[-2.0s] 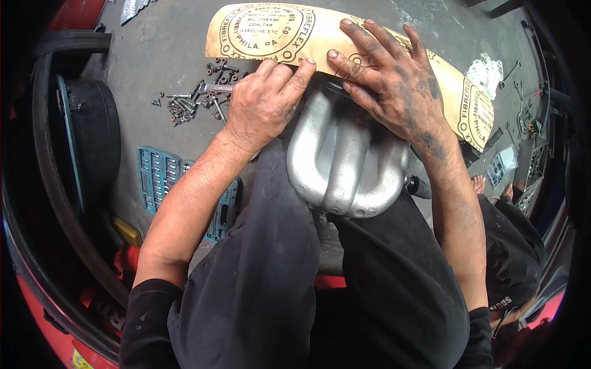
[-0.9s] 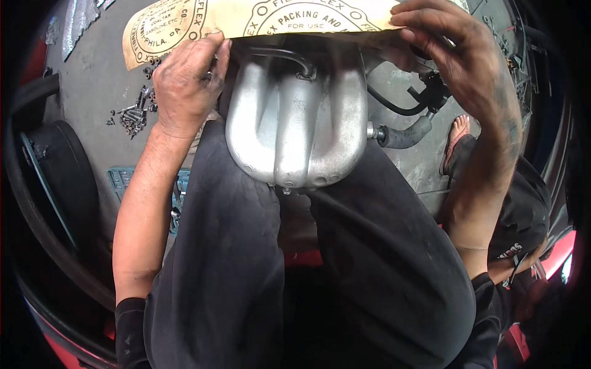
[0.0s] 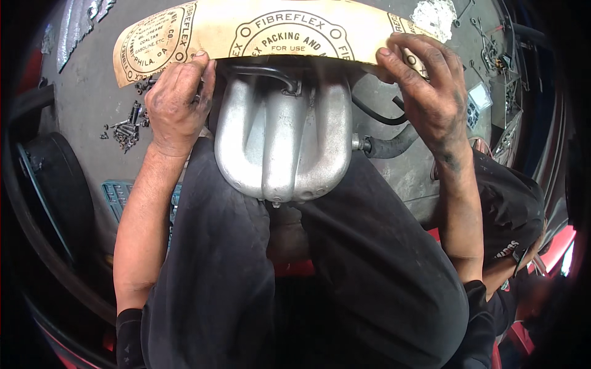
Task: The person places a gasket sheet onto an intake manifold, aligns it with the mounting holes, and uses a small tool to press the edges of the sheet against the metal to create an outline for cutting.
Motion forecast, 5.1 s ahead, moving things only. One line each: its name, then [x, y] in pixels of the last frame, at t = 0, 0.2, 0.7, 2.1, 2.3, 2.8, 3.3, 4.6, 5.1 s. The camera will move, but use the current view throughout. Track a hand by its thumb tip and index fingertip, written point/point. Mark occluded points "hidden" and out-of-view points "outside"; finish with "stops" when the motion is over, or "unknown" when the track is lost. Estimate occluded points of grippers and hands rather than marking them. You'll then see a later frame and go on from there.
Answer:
tan printed gasket sheet: [282, 28] [282, 33] [283, 33] [269, 30] [269, 28] [278, 29] [270, 26] [253, 21] [248, 20]
small steel wrench: hidden hidden hidden hidden hidden hidden hidden [161, 103] [189, 88]
left hand: [207, 67]/[205, 56] [203, 69]/[202, 59] [204, 69]/[203, 60] [207, 66]/[206, 56] [210, 64]/[208, 56] [200, 72]/[202, 63] [207, 77]/[209, 59] [168, 102]/[176, 95] [191, 85]/[194, 83]
right hand: [392, 74]/[380, 54] [390, 86]/[378, 67] [374, 91]/[359, 65] [369, 76]/[368, 66] [371, 80]/[369, 66] [361, 66]/[359, 37] [362, 61]/[350, 33] [221, 58]/[202, 28] [221, 55]/[208, 18]

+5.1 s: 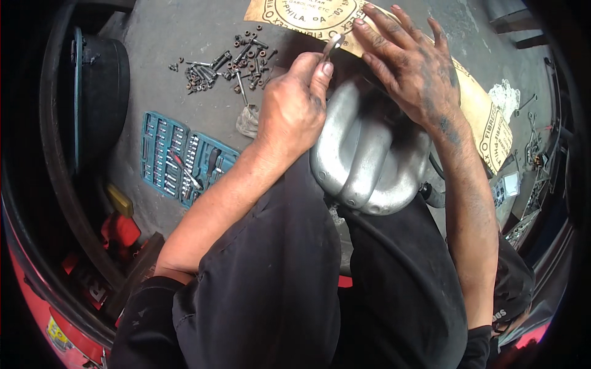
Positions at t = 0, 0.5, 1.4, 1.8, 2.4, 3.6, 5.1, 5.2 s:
tan printed gasket sheet: [399, 44] [394, 46] [394, 45] [393, 45] [391, 47] [409, 65] [426, 64] [431, 64]
small steel wrench: [320, 66] [330, 70] [295, 61] [335, 54] [333, 52] [291, 25] [282, 13] [286, 13]
left hand: [329, 65]/[322, 65] [340, 69]/[330, 72] [318, 36]/[315, 42] [355, 53]/[349, 60] [353, 56]/[349, 64] [281, 31]/[319, 2] [277, 19]/outside [281, 18]/outside
right hand: [366, 57]/[364, 21] [361, 60]/[360, 17] [364, 56]/[359, 19] [370, 57]/[357, 18] [373, 58]/[355, 18] [395, 111]/[443, 79] [480, 139]/[480, 136] [481, 138]/[477, 137]

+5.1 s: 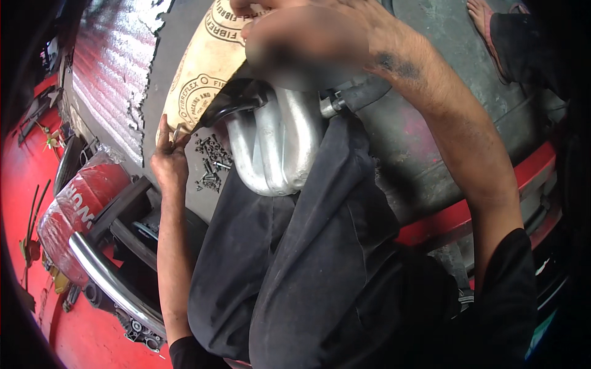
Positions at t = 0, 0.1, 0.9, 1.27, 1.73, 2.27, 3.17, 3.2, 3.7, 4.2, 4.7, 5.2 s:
tan printed gasket sheet: [211, 60] [210, 55] [211, 65] [218, 66] [199, 83] [200, 73] [190, 88] stops
small steel wrench: [174, 141] [173, 139] [181, 143] [193, 130] [196, 148] [197, 146] [198, 142] [200, 142] [209, 133] stops
left hand: [177, 145]/[163, 117] [177, 142]/[162, 116] [185, 147]/[169, 116] [200, 133]/[177, 108] [203, 129]/[190, 121] [177, 126]/[181, 123] [202, 148]/[193, 143] [202, 145]/[193, 139] [207, 127]/[209, 128] stops
right hand: [253, 37]/[265, 24] [254, 34]/[267, 27] [239, 71]/[237, 58] [194, 115]/[172, 106] [194, 109]/[172, 100] [179, 123]/[166, 101] [202, 114]/[176, 100] [202, 114]/[175, 100] unknown

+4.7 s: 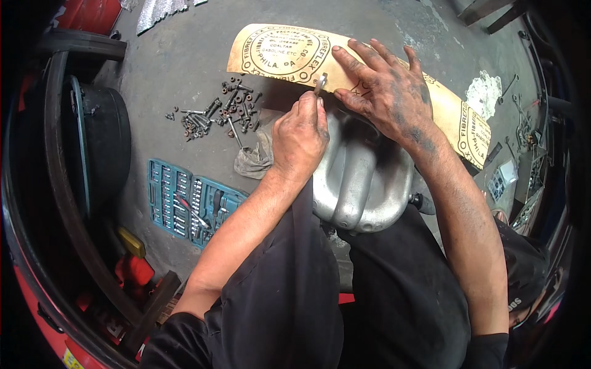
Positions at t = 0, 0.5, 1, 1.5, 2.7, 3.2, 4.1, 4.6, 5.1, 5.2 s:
small steel wrench: [313, 102] [315, 104] [290, 83] [310, 110] stops
left hand: [320, 102]/[316, 97] [321, 104]/[318, 100] [302, 93]/[297, 80] [308, 123]/[303, 107] stops

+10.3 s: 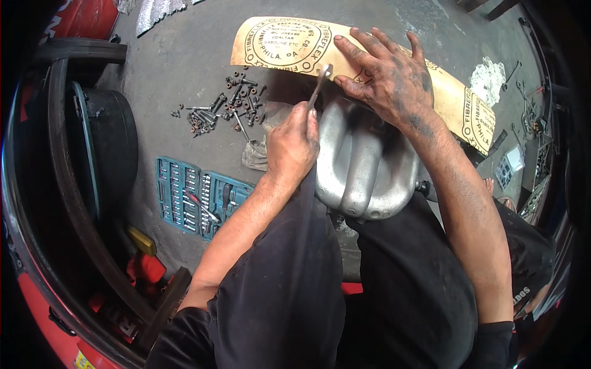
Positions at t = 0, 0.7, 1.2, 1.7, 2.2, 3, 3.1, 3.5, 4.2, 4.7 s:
left hand: [312, 113]/[309, 105] [311, 113]/[309, 104] [312, 112]/[309, 105] [311, 112]/[308, 104] [312, 112]/[310, 106] [310, 113]/[307, 104] [311, 113]/[308, 104] [311, 112]/[308, 107] [305, 110]/[302, 95] [311, 111]/[306, 90]

